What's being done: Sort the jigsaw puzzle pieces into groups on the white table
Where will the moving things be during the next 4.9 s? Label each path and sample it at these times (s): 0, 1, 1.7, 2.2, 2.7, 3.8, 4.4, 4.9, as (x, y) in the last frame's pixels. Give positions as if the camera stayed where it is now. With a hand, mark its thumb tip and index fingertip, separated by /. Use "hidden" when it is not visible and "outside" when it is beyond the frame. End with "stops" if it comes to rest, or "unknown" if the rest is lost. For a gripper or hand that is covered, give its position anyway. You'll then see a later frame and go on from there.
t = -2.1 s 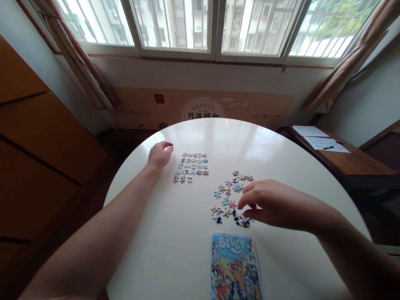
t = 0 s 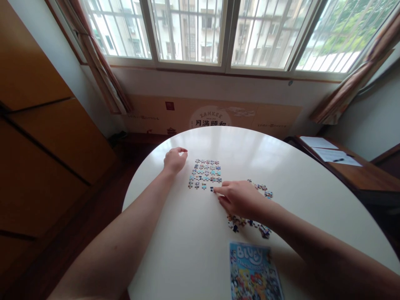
blue multicolored puzzle piece: hidden hidden (265, 227) (279, 220) (225, 196) (219, 187) stops
right hand: (222, 197)/(220, 201) (249, 198)/(244, 203) (273, 231)/(270, 229) (281, 224)/(279, 217) (228, 195)/(225, 196) (223, 185)/(220, 184) (269, 230)/(262, 226) (273, 233)/(272, 231)

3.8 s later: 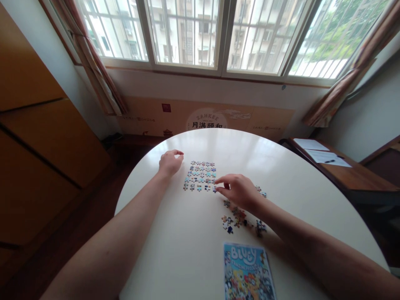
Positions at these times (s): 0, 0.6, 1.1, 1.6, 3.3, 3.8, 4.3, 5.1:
dark patterned puzzle piece: hidden hidden (259, 231) (241, 191) (186, 162) stops
left hand: (181, 156)/(182, 155) (180, 155)/(181, 155) (180, 155)/(181, 154) (197, 151)/(199, 151) (185, 161)/(185, 162) (184, 157)/(184, 159) (182, 149)/(182, 152) (180, 150)/(181, 152)
right hand: (218, 187)/(215, 186) (263, 231)/(256, 227) (266, 234)/(266, 231) (244, 196)/(251, 192) unknown

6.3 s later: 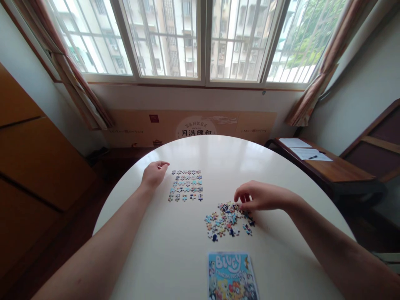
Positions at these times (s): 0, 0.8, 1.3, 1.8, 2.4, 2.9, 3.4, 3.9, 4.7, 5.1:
blue-gray puzzle piece: (239, 206) (234, 182) (230, 183) (232, 170) (231, 166) stops
pale cream puzzle piece: hidden hidden hidden hidden hidden hidden (229, 197) (243, 171) hidden hidden
left hand: (166, 166)/(169, 166) (165, 166)/(168, 166) (161, 165)/(163, 162) stops
right hand: (243, 209)/(237, 206) (235, 183)/(235, 184) (233, 183)/(229, 184) (233, 171)/(231, 171) (234, 168)/(229, 167) (228, 187)/(225, 187) (231, 197)/(232, 195) (244, 169)/(244, 168) (234, 169)/(230, 165) (234, 168)/(230, 165)

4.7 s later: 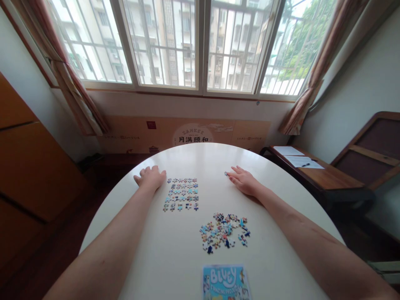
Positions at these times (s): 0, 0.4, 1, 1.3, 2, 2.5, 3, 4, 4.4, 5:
pale cream puzzle piece: hidden hidden (239, 181) (232, 174) stops
light multicolored puzzle piece: hidden hidden hidden hidden hidden hidden (221, 217) (240, 177) (239, 177) (234, 174)
right hand: (230, 178)/(226, 174) (230, 176)/(227, 173) (241, 181)/(238, 181) (235, 176)/(231, 175) (234, 176)/(229, 174) (232, 176)/(227, 176) (224, 222)/(221, 217) (240, 174)/(245, 178) (241, 178)/(238, 177) (237, 175)/(234, 174)

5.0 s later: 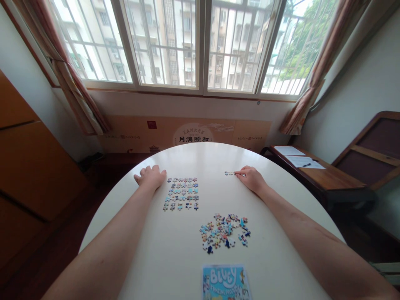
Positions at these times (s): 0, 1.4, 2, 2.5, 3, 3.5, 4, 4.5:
gray patterned puzzle piece: hidden (228, 217) (230, 210) (243, 170) (242, 174) (239, 173) stops
right hand: (238, 174)/(234, 174) (233, 223)/(227, 217) (234, 214)/(233, 209) (243, 170)/(244, 171) (246, 175)/(242, 175) (243, 174)/(239, 174) (242, 172)/(238, 172) (237, 220)/(236, 214)

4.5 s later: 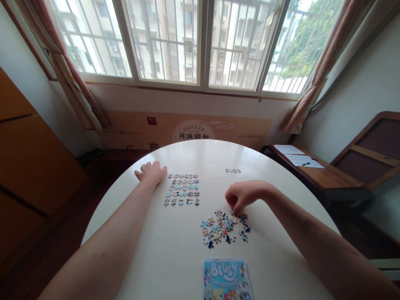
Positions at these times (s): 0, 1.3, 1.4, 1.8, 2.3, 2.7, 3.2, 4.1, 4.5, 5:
tan and blue puzzle piece: (233, 212) (228, 176) stops
small colorful puzzle piece: hidden (219, 213) (219, 213) (219, 213) (219, 213) (219, 213) (218, 213) (221, 210) (221, 209) (238, 184)
right hand: (237, 216)/(237, 210) (232, 177)/(228, 178) (232, 176)/(228, 177) (231, 176)/(228, 176) (231, 176)/(228, 176) (226, 180)/(224, 181) (222, 211)/(214, 213) (228, 207)/(218, 210) (225, 208)/(218, 208) (241, 185)/(237, 186)

